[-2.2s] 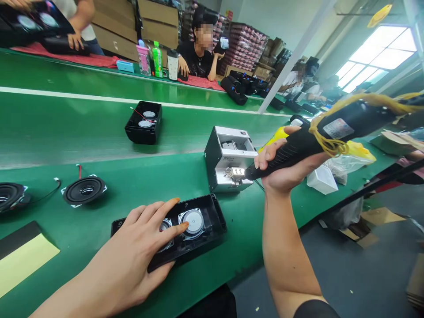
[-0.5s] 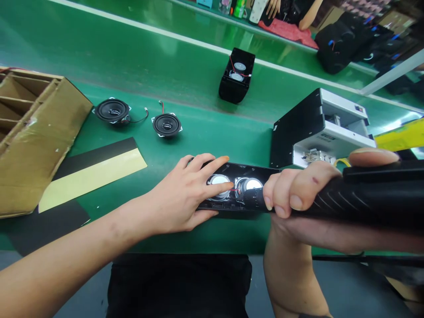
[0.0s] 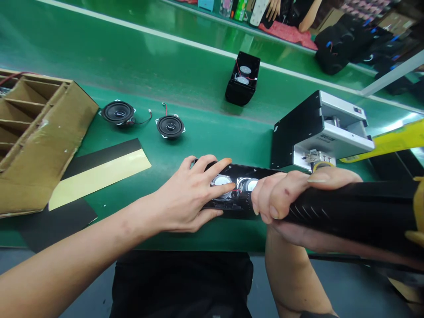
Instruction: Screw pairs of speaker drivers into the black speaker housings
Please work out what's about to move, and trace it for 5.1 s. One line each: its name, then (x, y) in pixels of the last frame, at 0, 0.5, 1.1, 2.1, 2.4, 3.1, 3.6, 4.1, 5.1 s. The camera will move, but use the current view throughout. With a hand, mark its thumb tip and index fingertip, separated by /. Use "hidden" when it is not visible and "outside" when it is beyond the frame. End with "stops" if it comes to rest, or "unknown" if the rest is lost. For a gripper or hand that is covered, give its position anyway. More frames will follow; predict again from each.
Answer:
black electric screwdriver with yellow cord: (354, 197) (361, 204) outside hidden outside outside outside hidden (285, 161)
black speaker housing: (232, 188) (234, 187) (241, 189) (243, 192) (242, 192) (239, 190) (241, 189) (236, 189) (227, 187)
left hand: (219, 208)/(234, 187) (218, 208)/(234, 183) (223, 189)/(232, 190) (215, 185)/(236, 181) (213, 186)/(236, 182) (209, 186)/(232, 180) (212, 184)/(234, 181) (199, 189)/(214, 174) (211, 209)/(221, 182)

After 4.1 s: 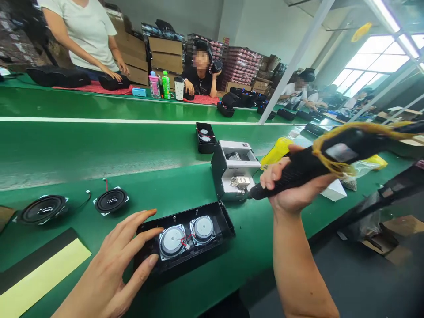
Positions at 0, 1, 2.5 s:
black electric screwdriver with yellow cord: (318, 161) (136, 239) (118, 286)
black speaker housing: (185, 238) (176, 240) (174, 243)
left hand: (148, 258)/(160, 233) (165, 273)/(170, 238) (165, 273)/(171, 241)
right hand: (351, 172)/(284, 149) (146, 231)/(124, 211) (131, 270)/(104, 272)

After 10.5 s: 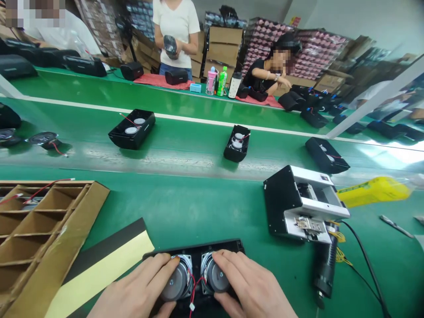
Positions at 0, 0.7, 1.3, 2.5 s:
round speaker driver with wire: (172, 252) (182, 274) (182, 273) hidden
round speaker driver with wire: (216, 273) (211, 265) (210, 265) (215, 265)
right hand: (219, 285)/(213, 258) (209, 285)/(207, 258) (220, 258)/(210, 261) outside/(232, 242)

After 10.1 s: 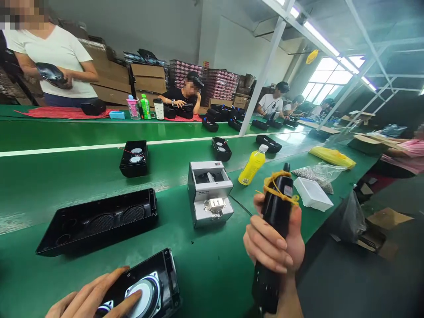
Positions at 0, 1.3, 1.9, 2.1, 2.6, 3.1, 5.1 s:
black electric screwdriver with yellow cord: (274, 234) (253, 183) (198, 205) (194, 199) (190, 197) (188, 198) (249, 179)
black speaker housing: hidden (133, 307) (134, 316) (132, 312) (132, 312) (132, 311) hidden
right hand: (303, 207)/(267, 196) (279, 188)/(236, 165) (207, 215)/(179, 199) (199, 211)/(173, 200) (195, 210)/(176, 227) (196, 206)/(172, 211) (267, 188)/(231, 169)

